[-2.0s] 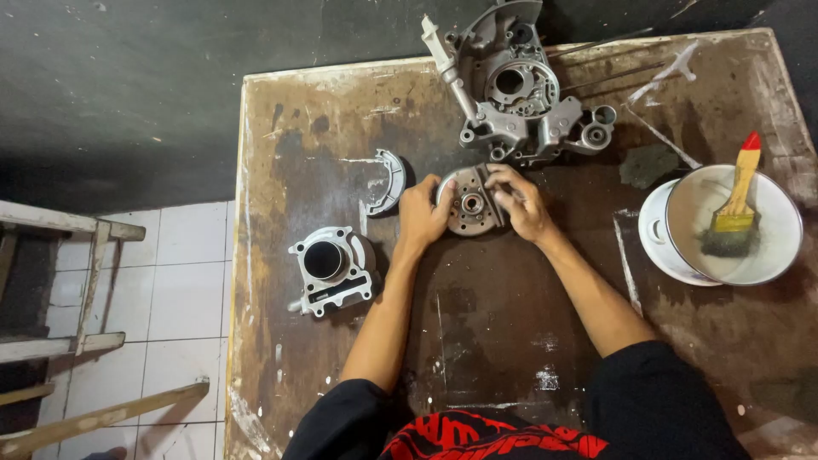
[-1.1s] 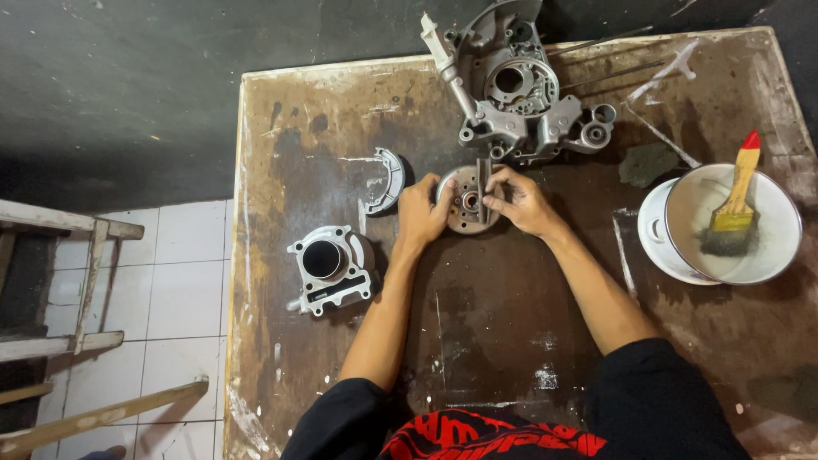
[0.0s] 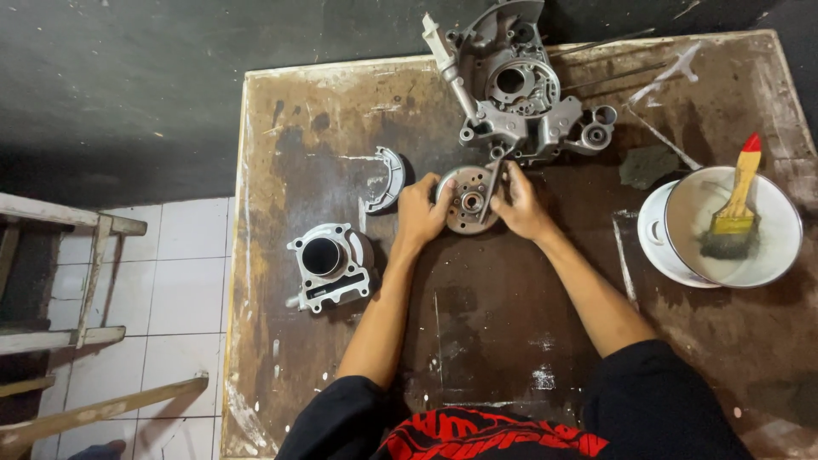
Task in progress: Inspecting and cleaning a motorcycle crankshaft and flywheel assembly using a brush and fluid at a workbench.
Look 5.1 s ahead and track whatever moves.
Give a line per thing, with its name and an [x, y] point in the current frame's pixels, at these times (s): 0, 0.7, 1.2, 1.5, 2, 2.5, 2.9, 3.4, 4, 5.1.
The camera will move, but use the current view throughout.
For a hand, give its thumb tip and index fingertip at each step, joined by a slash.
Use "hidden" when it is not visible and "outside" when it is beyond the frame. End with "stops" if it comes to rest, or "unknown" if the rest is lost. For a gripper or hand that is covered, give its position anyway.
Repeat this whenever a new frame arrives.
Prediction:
folded gray sandpaper strip: [492, 190] [491, 196] [490, 204] [490, 207] [496, 191] [491, 206] [493, 202] [490, 210] [491, 209] [493, 202]
right hand: [485, 200]/[488, 167] [484, 205]/[480, 163] [484, 211]/[477, 163] [482, 214]/[477, 163] [486, 199]/[480, 165] [481, 216]/[475, 164] [485, 207]/[477, 164] [486, 218]/[477, 164] [483, 221]/[476, 164] [488, 207]/[485, 166]

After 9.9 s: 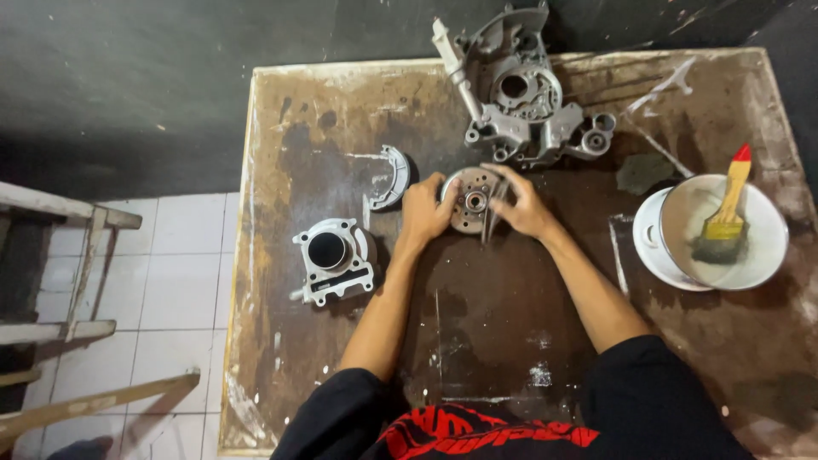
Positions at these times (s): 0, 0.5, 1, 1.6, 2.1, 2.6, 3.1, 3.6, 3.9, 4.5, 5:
folded gray sandpaper strip: [493, 210] [493, 216] [495, 204] [494, 219] [492, 210] [492, 214] [493, 226] [483, 227] [483, 232] [495, 210] [495, 211]
right hand: [488, 205]/[483, 166] [484, 215]/[480, 167] [489, 195]/[485, 167] [486, 211]/[482, 168] [486, 203]/[482, 170] [486, 205]/[481, 171] [486, 221]/[480, 170] [479, 219]/[480, 170] [479, 225]/[478, 171] [491, 196]/[483, 169] [488, 198]/[484, 175]

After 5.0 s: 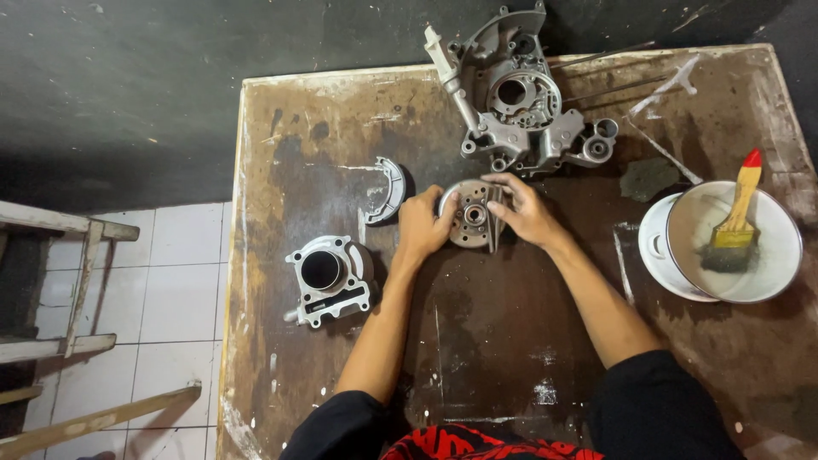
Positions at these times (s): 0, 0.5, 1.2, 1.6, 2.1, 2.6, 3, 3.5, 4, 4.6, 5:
right hand: [487, 206]/[482, 181] [491, 202]/[497, 202] [489, 218]/[491, 177] [490, 212]/[477, 179] [491, 233]/[476, 179] [490, 205]/[480, 175] [484, 211]/[479, 176] [487, 224]/[478, 178] [490, 202]/[493, 196] [491, 223]/[493, 185] [493, 219]/[484, 185]

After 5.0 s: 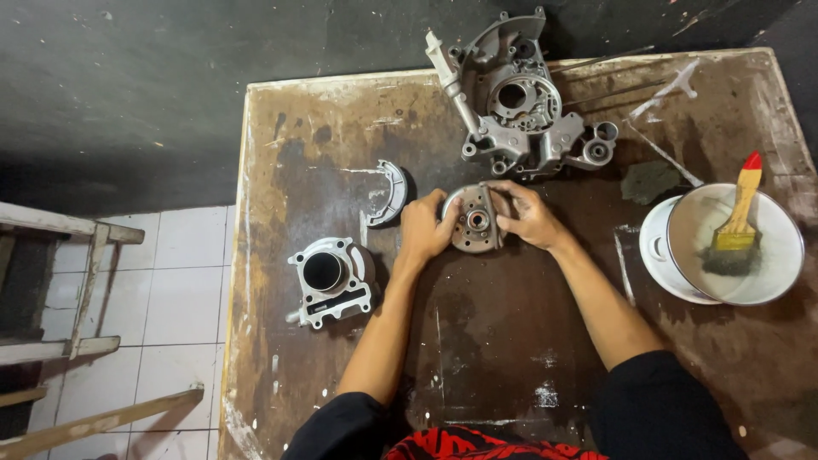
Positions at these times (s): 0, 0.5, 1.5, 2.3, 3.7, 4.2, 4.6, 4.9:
folded gray sandpaper strip: [493, 217] [493, 223] [493, 208] [486, 206] [488, 196] [489, 198] [492, 216] [490, 210]

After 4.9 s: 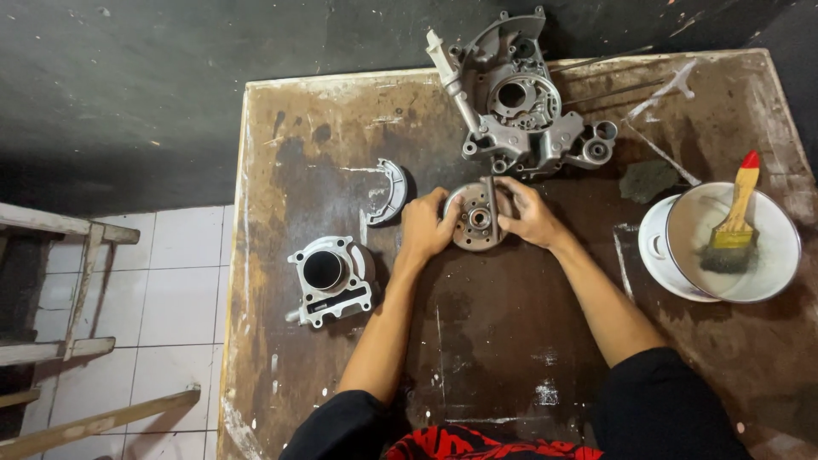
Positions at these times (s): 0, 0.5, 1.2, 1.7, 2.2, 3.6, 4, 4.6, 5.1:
folded gray sandpaper strip: [492, 210] [491, 207] [491, 212] [699, 194] [671, 229] [718, 224] [506, 212] [473, 229] [490, 215]
left hand: [460, 199]/[450, 201] [460, 198]/[449, 201] [462, 202]/[449, 205] [465, 204]/[457, 200] [464, 202]/[457, 197] [462, 206]/[456, 204] [458, 209]/[456, 205] [457, 219]/[455, 214] [460, 216]/[456, 213]
right hand: [494, 221]/[486, 182] [496, 218]/[491, 186] [495, 222]/[490, 186] [687, 194]/[690, 189] [677, 249]/[677, 244] [712, 237]/[727, 224] [509, 239]/[518, 230] [465, 240]/[500, 190] [477, 222]/[484, 193]

